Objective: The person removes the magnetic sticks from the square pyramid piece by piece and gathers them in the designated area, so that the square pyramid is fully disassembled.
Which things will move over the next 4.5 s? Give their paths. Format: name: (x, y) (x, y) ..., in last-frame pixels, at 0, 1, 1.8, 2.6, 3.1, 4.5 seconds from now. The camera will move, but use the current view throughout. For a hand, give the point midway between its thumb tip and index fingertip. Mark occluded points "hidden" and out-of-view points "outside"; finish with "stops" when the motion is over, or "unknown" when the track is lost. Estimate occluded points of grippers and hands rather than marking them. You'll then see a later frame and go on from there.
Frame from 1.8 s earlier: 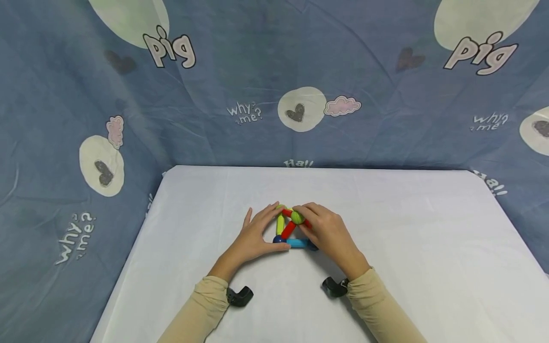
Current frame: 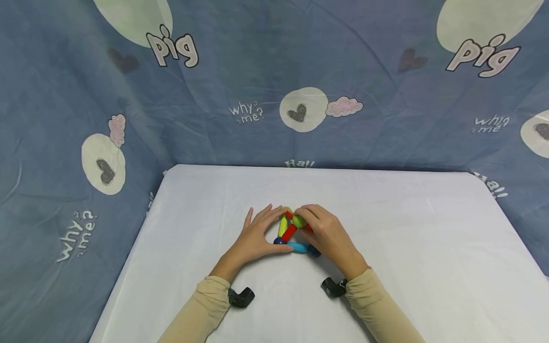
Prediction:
magnetic stick and ball pyramid structure: (299, 227) (303, 227) (312, 221) (324, 215) (331, 213) (333, 213)
green magnetic ball: (298, 220) (297, 221) (282, 222) (272, 216) (272, 221) (273, 228)
dark blue magnetic ball: hidden (281, 233) hidden (298, 228) (304, 225) (306, 227)
right hand: (289, 221) (284, 222) (274, 221) (285, 226) stops

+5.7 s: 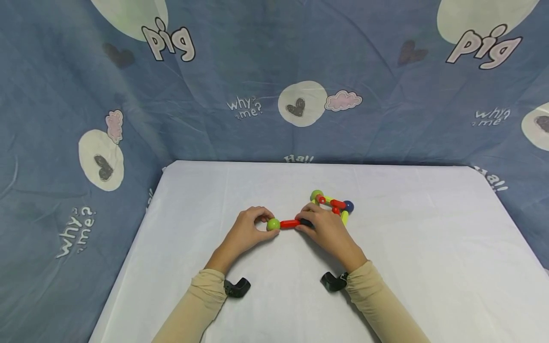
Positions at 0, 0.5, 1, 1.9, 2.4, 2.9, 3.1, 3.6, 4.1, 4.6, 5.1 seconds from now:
green magnetic ball: (273, 225) (272, 226) (273, 227) (273, 227) (267, 223) (277, 206) (281, 194) (286, 184) stops
left hand: (269, 225) (268, 226) (268, 226) (268, 226) (262, 223) (272, 206) (277, 193) (280, 183) (281, 183) (281, 183) (281, 189)

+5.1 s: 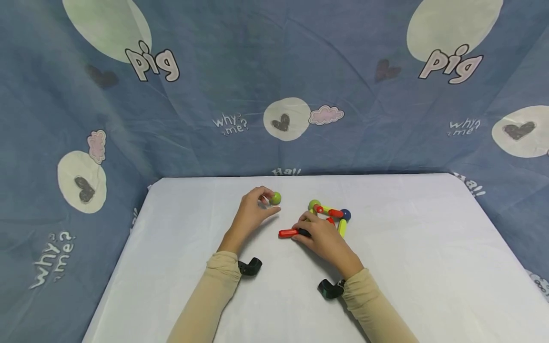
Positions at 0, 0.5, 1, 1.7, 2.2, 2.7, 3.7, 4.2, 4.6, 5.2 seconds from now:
red magnetic stick: (288, 232) (287, 233) (285, 234) (284, 235) (284, 235) (282, 236) (243, 221) (198, 221) (195, 224) (195, 225)
left hand: (270, 203) (280, 234) (278, 236) (278, 237) (277, 237) (272, 236) (237, 222) (192, 221) (188, 224) (188, 224)

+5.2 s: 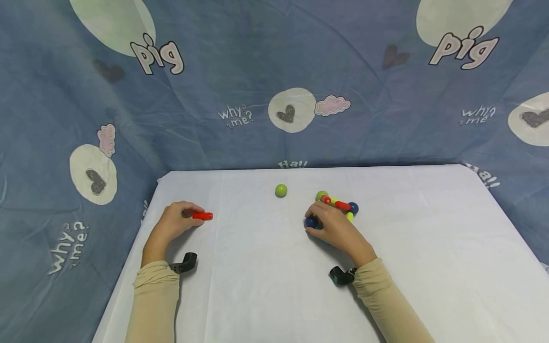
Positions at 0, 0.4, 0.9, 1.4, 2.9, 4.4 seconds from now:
light blue magnetic stick: hidden hidden (307, 237) (293, 234) (284, 233) (229, 214)
dark blue magnetic ball: (310, 222) (308, 222) (301, 222) (301, 225) (298, 229) (304, 223)
left hand: (196, 216) (197, 213) (230, 207) (282, 241) (274, 233) (219, 215)
right hand: (298, 224) (296, 224) (294, 220) (289, 226) (287, 230) (292, 226)

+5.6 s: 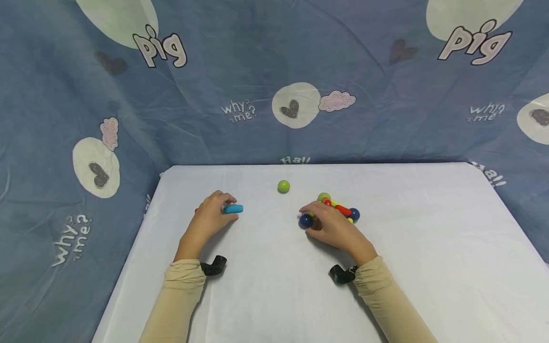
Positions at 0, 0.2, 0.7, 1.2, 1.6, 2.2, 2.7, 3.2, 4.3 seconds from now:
magnetic stick and ball pyramid structure: (339, 210) (339, 210) (339, 209) (340, 209) (341, 209) (349, 207) stops
dark blue magnetic ball: (305, 221) (306, 220) (305, 220) (306, 218) (305, 218) (296, 216) (285, 203) (287, 200) (289, 200)
left hand: (229, 208) (235, 206) (282, 228) (301, 220) (299, 219) (289, 216) (279, 204) (281, 200) (278, 205)
right hand: (296, 222) (298, 220) (297, 220) (297, 219) (301, 214) (307, 212) (305, 213) (304, 213) (307, 208)

